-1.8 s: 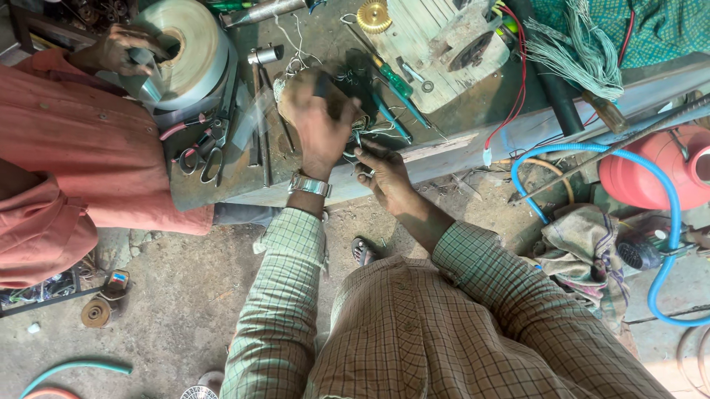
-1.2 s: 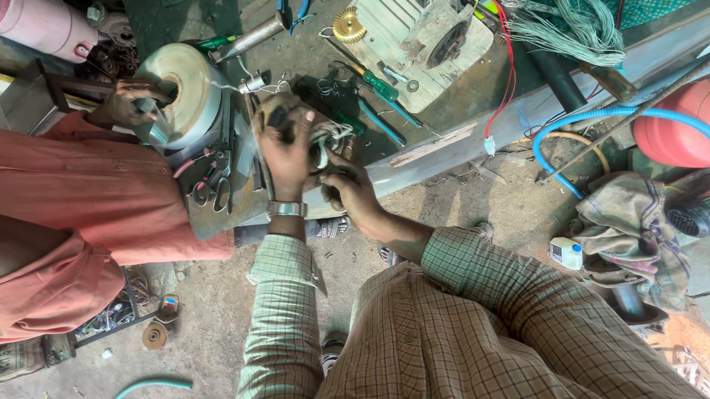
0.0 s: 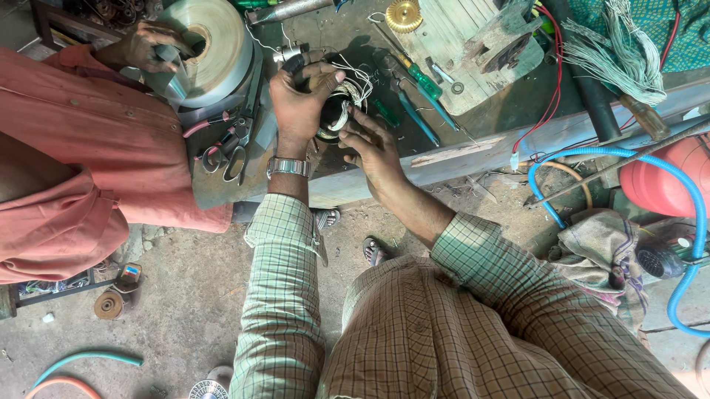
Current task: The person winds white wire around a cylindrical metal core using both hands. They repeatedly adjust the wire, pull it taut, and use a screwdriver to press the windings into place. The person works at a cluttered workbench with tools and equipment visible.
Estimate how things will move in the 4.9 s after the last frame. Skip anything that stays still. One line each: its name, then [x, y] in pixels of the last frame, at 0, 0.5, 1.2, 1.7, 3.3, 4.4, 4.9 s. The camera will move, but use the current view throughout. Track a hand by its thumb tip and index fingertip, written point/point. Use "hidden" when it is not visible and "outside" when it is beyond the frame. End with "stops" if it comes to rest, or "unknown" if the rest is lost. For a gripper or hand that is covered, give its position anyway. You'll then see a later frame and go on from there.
cylindrical metal motor stator with white wire windings: [327, 102] [325, 104] [321, 93] [318, 85] hidden hidden hidden
short green-handled screwdriver: [382, 109] [382, 109] [382, 109] [379, 102] [356, 101] [362, 110] [346, 95]
left hand: [341, 76]/[327, 57] [329, 76]/[317, 60] [314, 61]/[303, 51] [311, 46]/[302, 41] unknown
right hand: [345, 137]/[349, 112] [339, 155]/[345, 112] [322, 141]/[327, 95] [383, 112]/[379, 100] [354, 128]/[349, 100] [354, 117]/[350, 107] [348, 113]/[360, 128]

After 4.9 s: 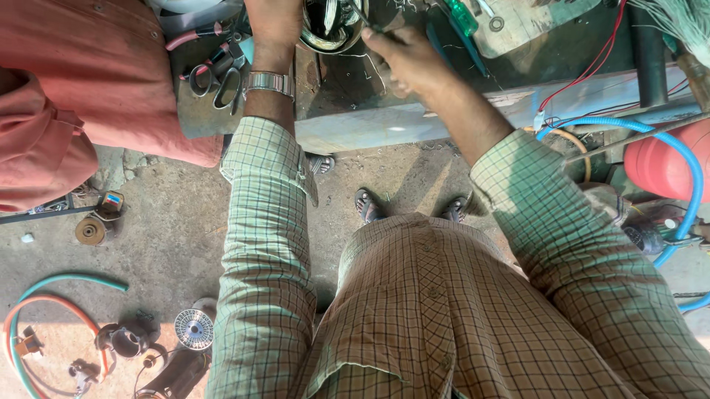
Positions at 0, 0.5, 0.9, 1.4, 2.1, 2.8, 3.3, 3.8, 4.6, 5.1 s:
cylindrical metal motor stator with white wire windings: hidden [336, 25] [334, 24] [345, 33] [324, 16] outside outside outside outside outside
short green-handled screwdriver: [366, 22] [382, 37] [378, 47] [386, 50] [363, 30] [367, 57] outside outside outside [405, 0]
right hand: [369, 45]/[379, 65] [380, 53]/[394, 45] [378, 60]/[389, 59] [385, 64]/[396, 71] [364, 44]/[382, 30] [366, 59]/[377, 49] [356, 10]/outside outside [371, 8]/outside [386, 17]/outside

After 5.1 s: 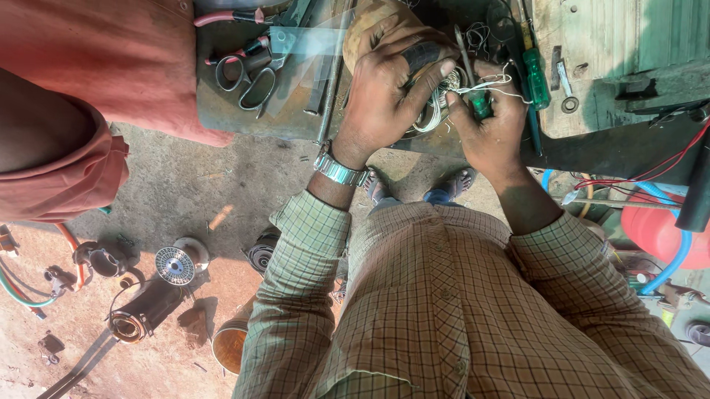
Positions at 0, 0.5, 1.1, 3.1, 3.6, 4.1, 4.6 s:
cylindrical metal motor stator with white wire windings: [397, 61] [382, 67] [371, 70] [397, 23] [402, 23] [400, 27] [396, 41]
short green-handled screwdriver: [473, 84] [451, 94] [436, 98] hidden [467, 12] [459, 25] [452, 47]
left hand: [448, 72]/[444, 55] [415, 80]/[412, 70] [397, 89]/[394, 75] unknown
right hand: [448, 95]/[466, 66] [425, 107]/[441, 78] [411, 110]/[428, 78] outside [442, 7]/outside [435, 31]/[436, 12] [431, 54]/[433, 46]

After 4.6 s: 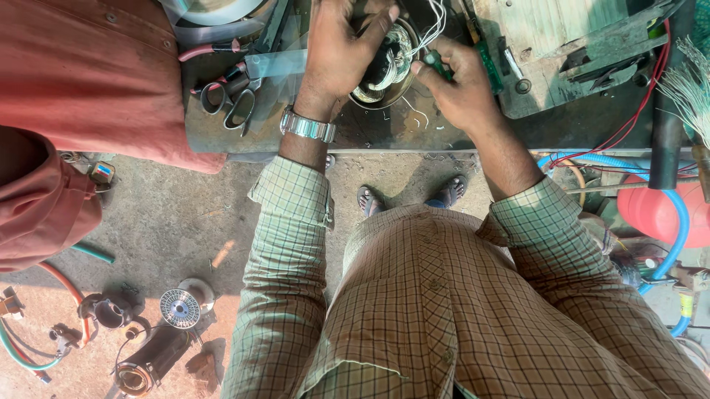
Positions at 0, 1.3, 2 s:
cylindrical metal motor stator with white wire windings: [377, 58] [349, 81] [320, 80]
short green-handled screwdriver: [432, 59] [411, 86] [416, 114]
left hand: [392, 14]/[385, 12] [365, 79]/[361, 63] [306, 55]/[299, 40]
right hand: [413, 68]/[413, 60] [392, 109]/[397, 83] [409, 132]/[401, 114]

